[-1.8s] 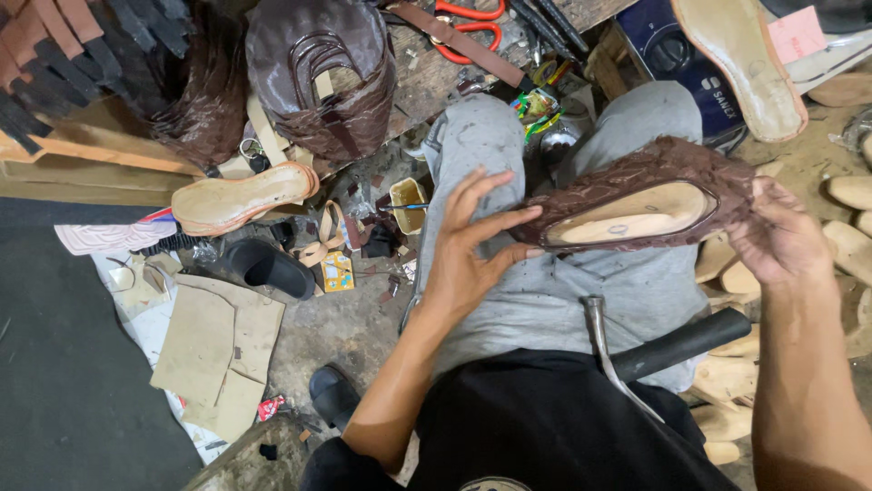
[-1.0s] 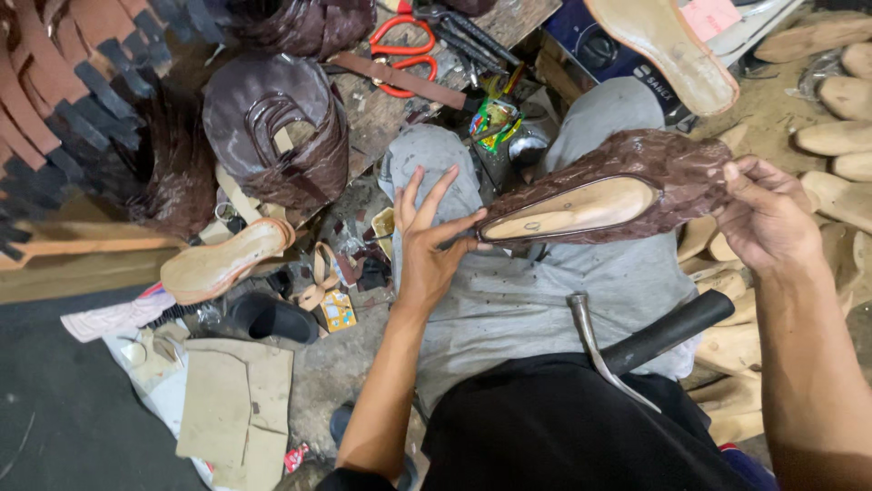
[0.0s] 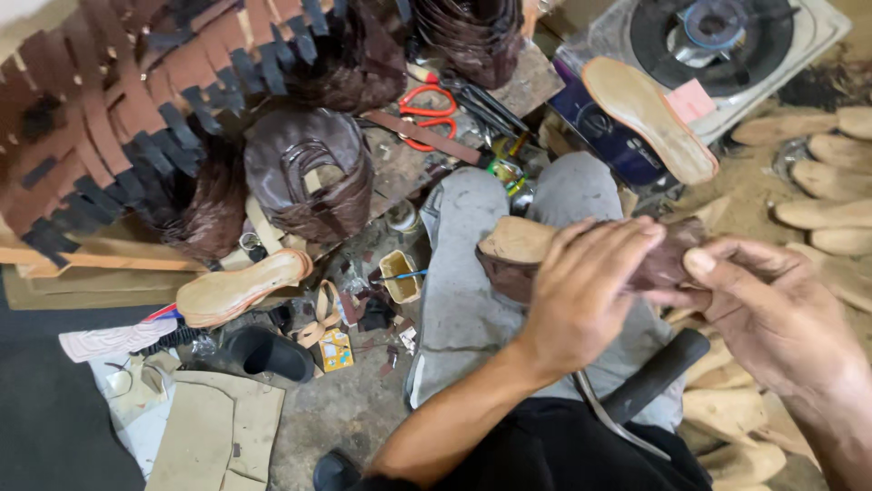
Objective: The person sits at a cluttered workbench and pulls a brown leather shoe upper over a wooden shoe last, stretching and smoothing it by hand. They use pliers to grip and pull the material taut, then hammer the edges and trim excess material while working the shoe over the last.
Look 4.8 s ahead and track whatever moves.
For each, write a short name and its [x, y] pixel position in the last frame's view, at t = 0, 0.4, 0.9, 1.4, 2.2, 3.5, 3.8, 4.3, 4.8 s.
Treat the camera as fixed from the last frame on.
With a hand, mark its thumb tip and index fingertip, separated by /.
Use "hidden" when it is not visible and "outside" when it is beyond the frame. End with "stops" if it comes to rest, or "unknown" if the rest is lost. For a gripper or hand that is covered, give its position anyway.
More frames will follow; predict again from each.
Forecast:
wooden shoe last with brown upper: [586, 259] [436, 196] [434, 195] [444, 192] [476, 209] [464, 208] [478, 214] [477, 207] [471, 213]
black metal lasting pliers: [488, 109] [488, 109] [480, 101] [590, 7] [559, 245] [536, 243] [544, 250] [515, 240] [505, 235]
left hand: [633, 277]/[650, 230] [419, 162]/[382, 114] [415, 169]/[377, 119] [433, 178]/[399, 127] [474, 194]/[449, 146] [466, 198]/[445, 149] [483, 215]/[470, 165] [469, 210]/[457, 154] [462, 190]/[463, 146]
right hand: [719, 256]/[704, 258] [495, 108]/[496, 97] [490, 115]/[492, 89] [599, 39]/[581, 37] [559, 273]/[539, 254] [541, 269]/[525, 245] [546, 277]/[535, 248] [507, 258]/[533, 231] [513, 268]/[531, 232]

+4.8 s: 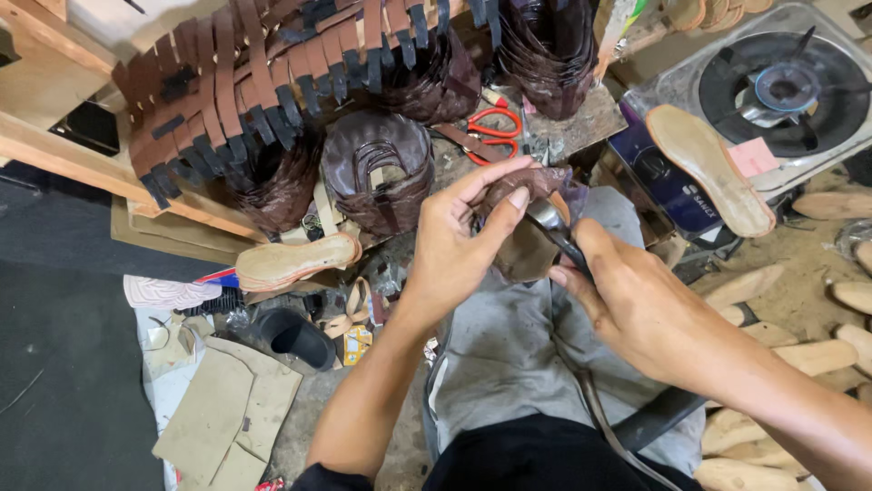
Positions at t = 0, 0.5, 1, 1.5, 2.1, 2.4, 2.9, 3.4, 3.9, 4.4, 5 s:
wooden shoe last with brown upper: [529, 222] [560, 304] [570, 316] [568, 316] [594, 278] [608, 228] [540, 229] [549, 244] [551, 245] [543, 239] [557, 269]
black metal lasting pliers: [564, 237] [657, 255] [594, 237] [580, 355] [552, 417] stops
left hand: [524, 199]/[532, 160] [562, 224]/[553, 183] [570, 276]/[569, 229] [565, 288]/[561, 247] [554, 239]/[519, 162] [586, 287]/[566, 222] [511, 219]/[527, 200] [522, 231]/[531, 215] [514, 228]/[534, 211] [515, 226]/[534, 213] [536, 288]/[529, 252]
right hand: [560, 281]/[582, 251] [644, 278]/[643, 271] [609, 291]/[628, 281] [594, 390]/[610, 404] [700, 372]/[615, 329] [635, 357]/[696, 290] [551, 370]/[677, 286] [595, 354]/[577, 302] [609, 328]/[583, 294] [569, 342]/[599, 297] [590, 407]/[613, 360]

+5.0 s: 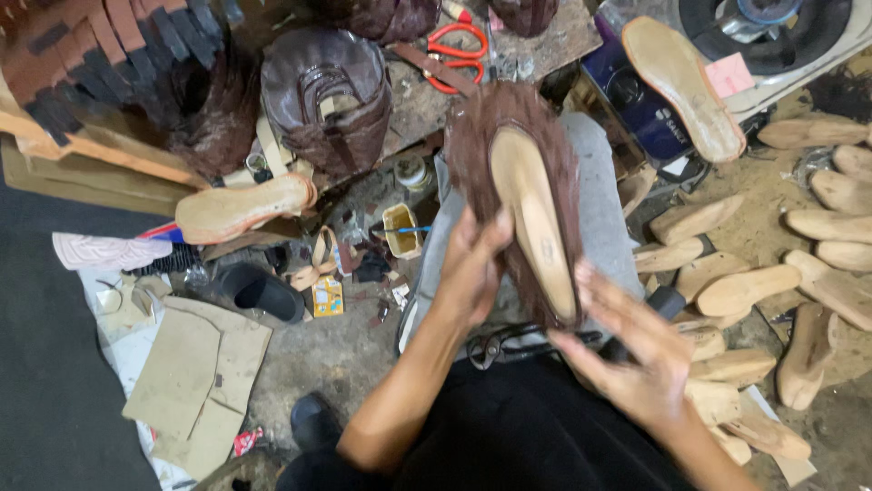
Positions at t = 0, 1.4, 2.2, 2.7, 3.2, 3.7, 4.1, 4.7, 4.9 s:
wooden shoe last with brown upper: [525, 202] [548, 326] [544, 330] [541, 332] [539, 331] [543, 334] [560, 399] [547, 396] [554, 422]
left hand: [503, 223]/[496, 188] [500, 294]/[496, 288] [489, 283]/[477, 296] [488, 282]/[479, 294] [489, 280]/[481, 293] [492, 278]/[483, 292] [484, 343]/[476, 351] [495, 463]/[479, 462] [495, 463]/[478, 467]
right hand: [556, 339]/[580, 291] [603, 299]/[617, 296] [602, 286]/[611, 291] [600, 289]/[608, 291] [596, 286]/[603, 288] [599, 288]/[601, 284] [673, 379]/[670, 386] outside/[629, 479] outside/[498, 376]

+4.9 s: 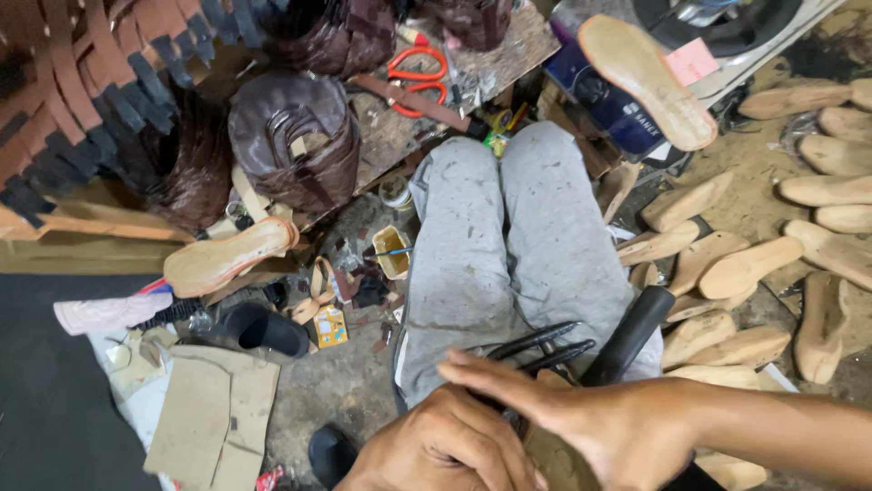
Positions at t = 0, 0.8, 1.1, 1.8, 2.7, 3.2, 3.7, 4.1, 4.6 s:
wooden shoe last with brown upper: [552, 443] [611, 351] [609, 423] [522, 291] [513, 313] [525, 292] [511, 298] [505, 311] [504, 312]
left hand: outside [567, 378]/[554, 369] [591, 468]/[564, 374] [510, 308]/[479, 248] [459, 256]/[492, 243] [540, 301]/[500, 204] [530, 307]/[499, 232] [522, 332]/[504, 262] [521, 353]/[474, 264]
right hand: outside/[488, 404] [715, 290]/[587, 240] [751, 432]/[581, 311] [602, 187]/[554, 174] [546, 365]/[535, 366] [521, 309]/[537, 154] [549, 317]/[535, 230] [535, 301]/[521, 290] [544, 336]/[550, 304]

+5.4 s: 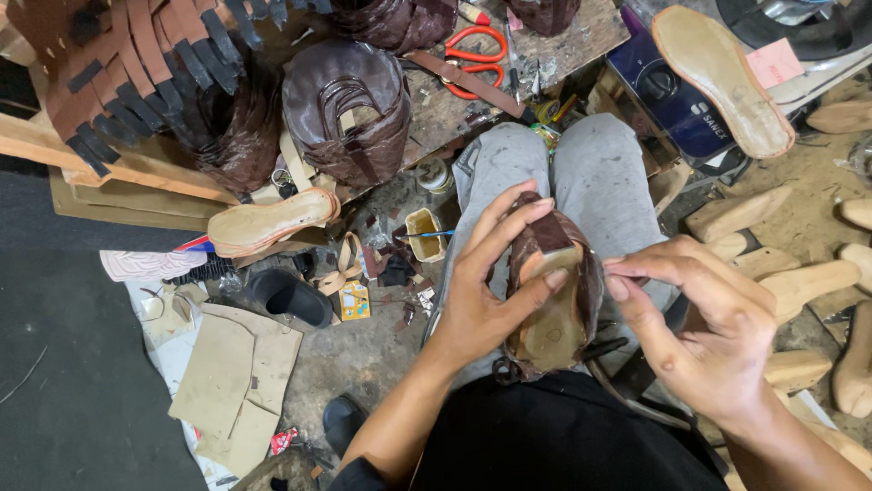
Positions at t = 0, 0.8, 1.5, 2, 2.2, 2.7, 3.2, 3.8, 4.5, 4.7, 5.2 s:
wooden shoe last with brown upper: [552, 289] [570, 289] [575, 294] [569, 306] [569, 304] [572, 313] [576, 309] [553, 335] [516, 314] [528, 311] [554, 313]
left hand: [557, 276]/[546, 206] [549, 269]/[542, 276] [607, 305]/[583, 234] [588, 292]/[586, 238] [583, 292]/[561, 228] [555, 280]/[549, 278] [591, 322]/[554, 244] [550, 322]/[539, 279] [520, 335]/[519, 287] [527, 314]/[509, 246] [564, 288]/[577, 232]
right hand: [616, 279]/[621, 265] [617, 264]/[599, 242] [616, 292]/[609, 267] [598, 271]/[606, 263] [577, 286]/[574, 242] [587, 285]/[569, 250] [584, 291]/[593, 243] [531, 299]/[556, 280] [513, 307]/[537, 278] [521, 291]/[540, 269] [557, 278]/[552, 224]

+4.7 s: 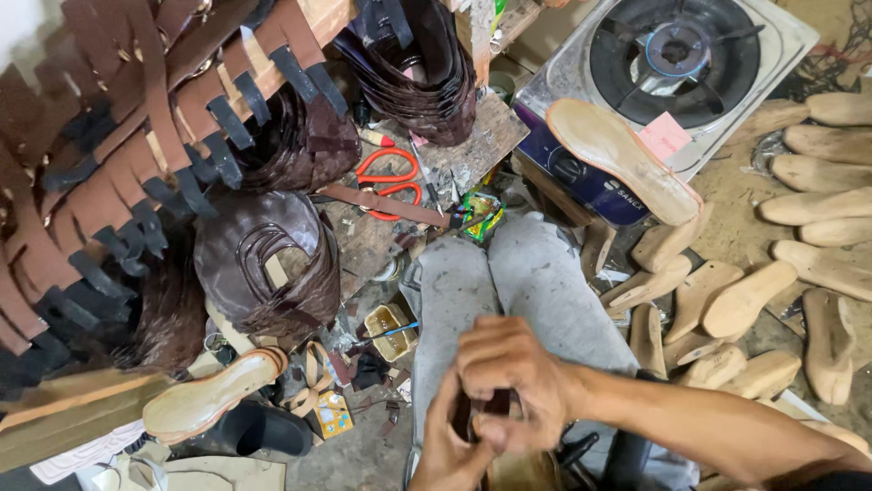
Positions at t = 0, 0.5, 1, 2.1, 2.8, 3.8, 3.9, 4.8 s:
wooden shoe last with brown upper: [504, 434] [529, 435] [527, 451] outside outside [539, 448] stops
black metal lasting pliers: [578, 451] hidden hidden hidden hidden hidden [580, 338] [532, 336]
left hand: [504, 427]/[468, 349] [532, 399]/[529, 345] [535, 404]/[525, 350] outside outside [552, 424]/[534, 376] [549, 412]/[531, 366] [544, 403]/[525, 360]
right hand: [490, 430]/[503, 393] [523, 397]/[503, 343] [532, 394]/[518, 373] outside [575, 481]/[561, 472] [529, 311]/[489, 312] [562, 335]/[519, 304] [536, 389]/[472, 355]

